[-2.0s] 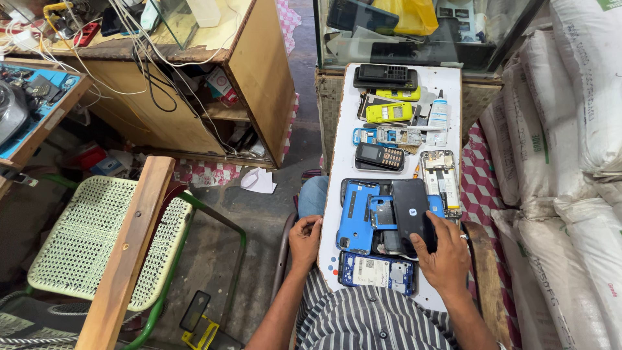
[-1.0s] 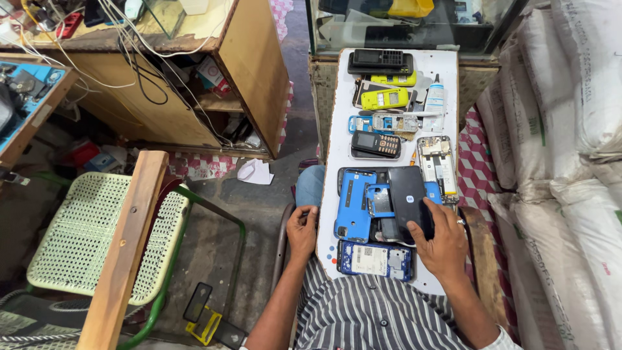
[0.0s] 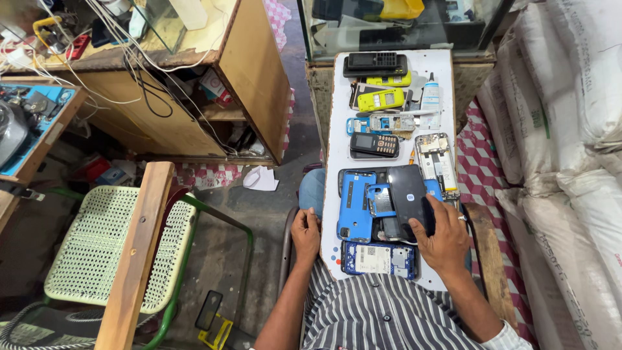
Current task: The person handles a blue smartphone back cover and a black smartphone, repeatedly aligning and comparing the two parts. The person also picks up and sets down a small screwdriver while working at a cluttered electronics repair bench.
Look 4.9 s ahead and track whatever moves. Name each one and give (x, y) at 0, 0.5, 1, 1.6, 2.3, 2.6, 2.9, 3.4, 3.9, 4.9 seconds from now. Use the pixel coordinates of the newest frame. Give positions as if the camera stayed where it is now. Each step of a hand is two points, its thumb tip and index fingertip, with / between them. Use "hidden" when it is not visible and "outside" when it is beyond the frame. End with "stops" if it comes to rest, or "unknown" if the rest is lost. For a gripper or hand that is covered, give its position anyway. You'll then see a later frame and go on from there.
left hand: (311, 209)/(315, 220) (316, 209)/(318, 213) (319, 211)/(318, 209) (320, 211)/(318, 208) (317, 211)/(320, 205) (318, 210)/(318, 205) (318, 211)/(318, 205) (317, 209)/(319, 210) (316, 209)/(317, 210) (387, 223)/(378, 187)
right hand: (410, 221)/(430, 196) (411, 219)/(431, 195) (411, 219)/(430, 195) (410, 219)/(430, 195) (410, 220)/(430, 196) (410, 219)/(431, 196) (410, 220)/(430, 196) (410, 220)/(430, 196) (409, 220)/(430, 198) (392, 231)/(427, 191)

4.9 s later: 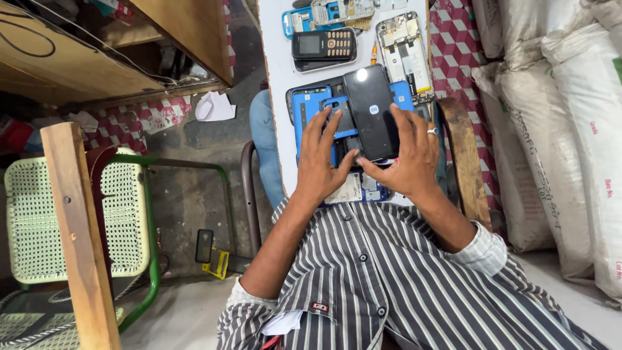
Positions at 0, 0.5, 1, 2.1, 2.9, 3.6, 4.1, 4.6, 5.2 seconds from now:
black smartphone: (373, 112) (386, 109) (418, 107) (436, 117) (373, 132) (362, 153) (389, 150) (394, 131) (401, 130)
blue phone back cover: (342, 115) (342, 115) (371, 121) (386, 134) (331, 77) (324, 122) (305, 123) stops
phone frame with metal plate: (353, 145) (353, 145) (353, 145) hidden (331, 130) (353, 109) (345, 129) stops
left hand: (355, 153)/(337, 112) (353, 149)/(342, 119) (344, 148)/(348, 124) (379, 166)/(370, 127) (309, 155)/(339, 140) (340, 158)/(335, 134) stops
right hand: (361, 160)/(396, 105) (374, 154)/(419, 101) (400, 163)/(451, 108) (425, 171)/(455, 112) (368, 182)/(400, 111) (348, 181)/(377, 116) (372, 159)/(382, 118) (420, 119)/(386, 103) (443, 137)/(402, 97)

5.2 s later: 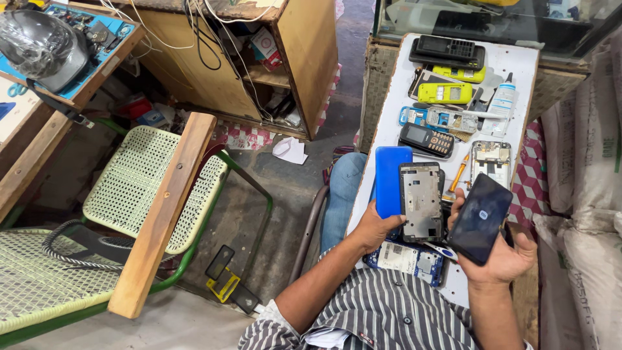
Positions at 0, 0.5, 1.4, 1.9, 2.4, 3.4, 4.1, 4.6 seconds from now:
right hand: (521, 239)/(489, 192) (498, 233)/(479, 199) (494, 221)/(466, 197) (493, 222)/(465, 201) stops

